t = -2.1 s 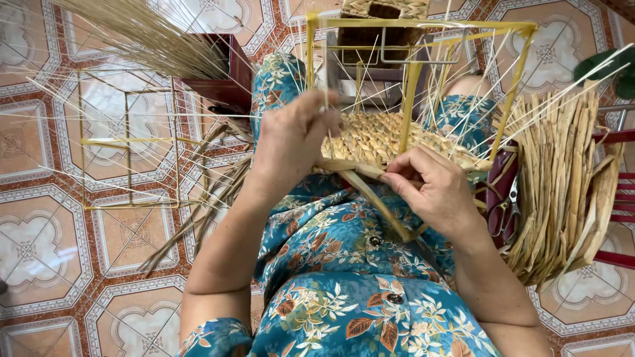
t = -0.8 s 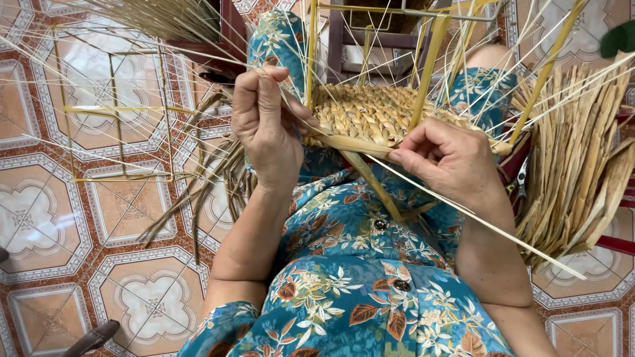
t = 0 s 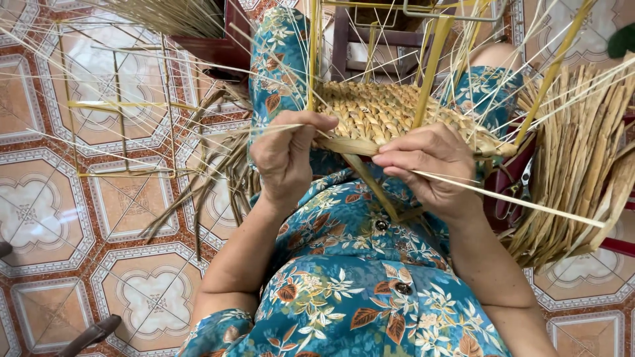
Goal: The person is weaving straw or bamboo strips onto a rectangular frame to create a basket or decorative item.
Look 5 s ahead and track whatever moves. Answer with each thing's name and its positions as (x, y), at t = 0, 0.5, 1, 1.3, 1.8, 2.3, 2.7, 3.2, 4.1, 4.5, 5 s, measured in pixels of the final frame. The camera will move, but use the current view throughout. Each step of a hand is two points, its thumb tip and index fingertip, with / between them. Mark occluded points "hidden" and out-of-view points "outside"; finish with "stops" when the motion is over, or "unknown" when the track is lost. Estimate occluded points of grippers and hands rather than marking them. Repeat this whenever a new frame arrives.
woven basket on yellow wire frame: (397, 107) (411, 103) stops
long golden straw strand: (352, 147) (471, 160) (388, 146) (389, 147) (444, 155) (402, 155) (403, 164) (430, 181) (416, 181) (504, 78) (534, 134)
greenish straw strand: (375, 188) (389, 186) (386, 186) (384, 185) (393, 182) (491, 123) (502, 73) (412, 152) (447, 154) (416, 174) (410, 172)
left hand: (312, 122)/(322, 119) (340, 132)/(343, 119) (367, 125)/(350, 120) (355, 127)/(330, 115) (367, 136)/(366, 132) (377, 144)/(371, 133) (371, 133)/(364, 131) (369, 139)/(386, 101) (377, 134)/(378, 127) (384, 143)/(377, 136) (399, 147)/(395, 138)
right hand: (381, 173)/(380, 160) (355, 113)/(357, 103) (397, 162)/(408, 139) (410, 160)/(428, 148) (410, 208)/(410, 184) (415, 153)/(414, 139) (478, 126)/(462, 138) (439, 163)/(441, 140) (433, 212)/(440, 189) (471, 159)/(473, 155) (420, 150)/(412, 136)

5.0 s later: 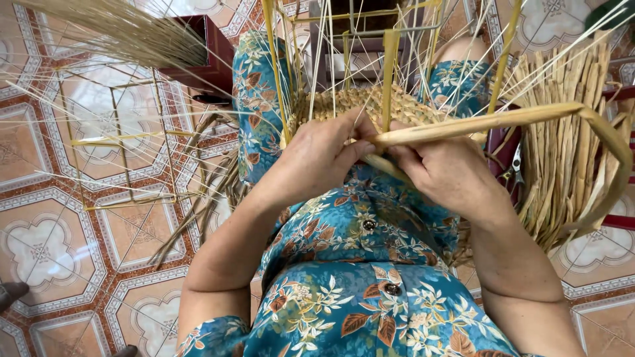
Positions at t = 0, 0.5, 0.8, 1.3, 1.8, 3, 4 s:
woven basket on yellow wire frame: (377, 104) (380, 105) (375, 105) (377, 107) (377, 108) (371, 87) (381, 111)
long golden straw strand: (496, 119) (475, 197) (479, 127) (407, 144) (406, 153) hidden (431, 168)
greenish straw strand: (389, 169) (386, 172) (385, 174) (399, 189) (387, 177) (391, 11) (503, 144)
left hand: (371, 146)/(366, 138) (359, 158)/(363, 150) (353, 141)/(355, 129) (382, 158)/(397, 134) (363, 132)/(361, 133) (375, 138)/(362, 137) (374, 150)/(385, 126)
right hand: (394, 146)/(386, 134) (372, 151)/(374, 127) (410, 152)/(411, 152) (417, 128)/(417, 120) (428, 169)/(429, 154) (376, 112)/(389, 75) (483, 145)/(491, 146)

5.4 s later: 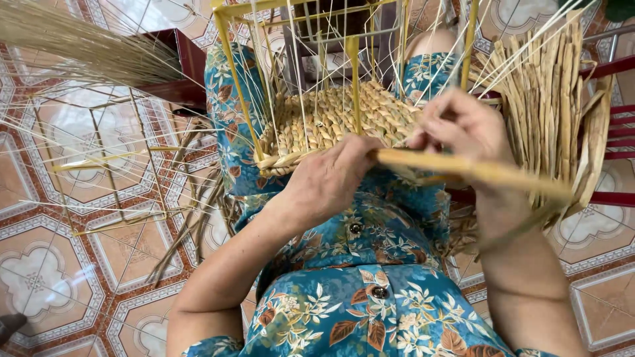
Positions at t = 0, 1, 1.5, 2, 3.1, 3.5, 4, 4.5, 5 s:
long golden straw strand: (466, 169) (457, 185) (426, 141) (432, 153) (420, 164) (431, 172) (442, 188) (443, 174) (455, 161)
greenish straw strand: (417, 177) (492, 107) (434, 181) (420, 177) (498, 147) (477, 133) (437, 150) (440, 147) (449, 152)
left hand: (368, 163)/(374, 147) (411, 143)/(411, 136) (384, 148)/(390, 140) (393, 141)/(398, 125) (399, 155)/(400, 145) (394, 149)/(399, 136) (416, 160)/(419, 145) (414, 146)/(417, 138) (425, 156)/(422, 153)
right hand: (420, 124)/(419, 130) (577, 137)/(632, 84) (453, 146)/(460, 128) (428, 200)/(433, 186) (427, 148)/(428, 128) (462, 148)/(462, 145) (445, 124)/(443, 122) (462, 150)/(463, 145) (470, 171)/(467, 155)

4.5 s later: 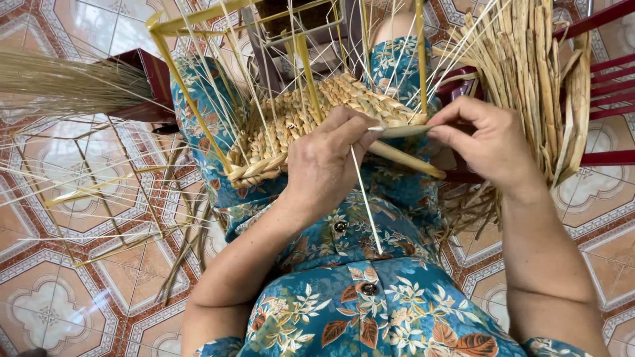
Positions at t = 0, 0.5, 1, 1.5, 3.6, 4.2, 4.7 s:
long golden straw strand: (407, 159) (419, 143) (489, 111) (481, 109) (437, 132) (425, 139) (414, 154)
greenish straw strand: (405, 131) (412, 135) (412, 161) (413, 187) (409, 167) (405, 160) (439, 129)
left hand: (375, 134)/(377, 126) (389, 143)/(386, 140) (374, 141)/(370, 129) (375, 122)/(369, 118) (388, 124)/(389, 111) (386, 139)/(384, 121) (393, 138)/(391, 129)
right hand: (430, 131)/(430, 126) (437, 152)/(431, 136) (398, 133)/(406, 110) (427, 145)/(414, 138) unknown

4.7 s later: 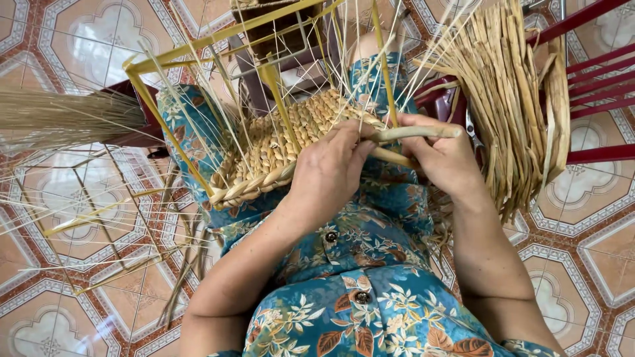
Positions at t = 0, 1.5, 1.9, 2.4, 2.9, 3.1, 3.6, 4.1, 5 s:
woven basket on yellow wire frame: (288, 129) (279, 130) (277, 130) (273, 131) (272, 135) (285, 129) (293, 128) (290, 122) (279, 132)
long golden straw strand: (395, 158) (376, 153) (381, 151) (386, 149) (388, 153) (397, 152) (411, 162) (394, 156) (394, 156)
greenish straw strand: (417, 131) (380, 106) (378, 122) (376, 139) (377, 140) (386, 141) (412, 143) (391, 130) (391, 130)
flat tan straw strand: hidden hidden hidden hidden hidden hidden (501, 97) (543, 76) (430, 188)
left hand: (370, 145)/(367, 136) (362, 137)/(358, 132) (367, 138)/(369, 123) (365, 115)/(369, 104) (368, 121)/(364, 92) (388, 135)/(373, 125) (387, 134)/(381, 125) (362, 151)/(351, 130) (410, 214)/(406, 196)
right hand: (405, 133)/(393, 119) (409, 127)/(401, 128) (374, 109)/(374, 100) (398, 135)/(403, 132) (396, 133)/(399, 133) (398, 129)/(399, 125) (488, 115)/(497, 111) (548, 112)/(541, 111) (445, 193)/(434, 174)

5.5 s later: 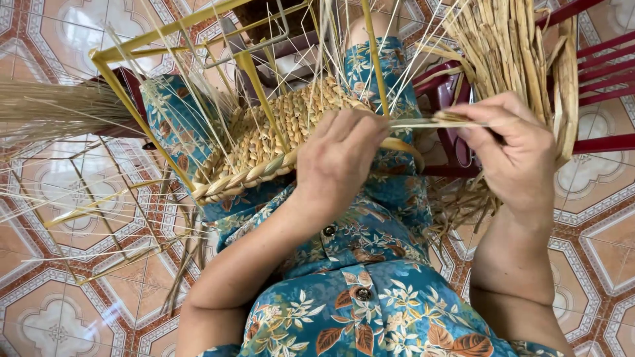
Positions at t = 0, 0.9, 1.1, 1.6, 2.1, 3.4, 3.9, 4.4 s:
long golden straw strand: (402, 147) (404, 154) (395, 156) (393, 155) (509, 108) (418, 152) (420, 153) (415, 157)
greenish straw strand: (412, 123) (374, 132) (373, 133) (416, 119) (409, 127) (406, 132) (419, 134) (421, 140)
flat tan straw strand: (451, 117) (410, 128) (484, 124) (438, 130) (423, 147) (412, 84) (415, 96) (479, 105)
left hand: (383, 133)/(382, 123) (365, 155)/(365, 149) (367, 156)/(366, 154) (378, 133)/(371, 124) (386, 129)/(379, 122) (388, 135)/(376, 123) (381, 151)/(397, 117) (379, 134)/(395, 109)
right hand: (461, 122)/(459, 109) (405, 128)/(403, 106) (384, 139)/(384, 115) (411, 162)/(418, 148) (452, 110)/(462, 100) (419, 110)/(411, 101) (458, 122)/(450, 110) (454, 142)/(428, 129)

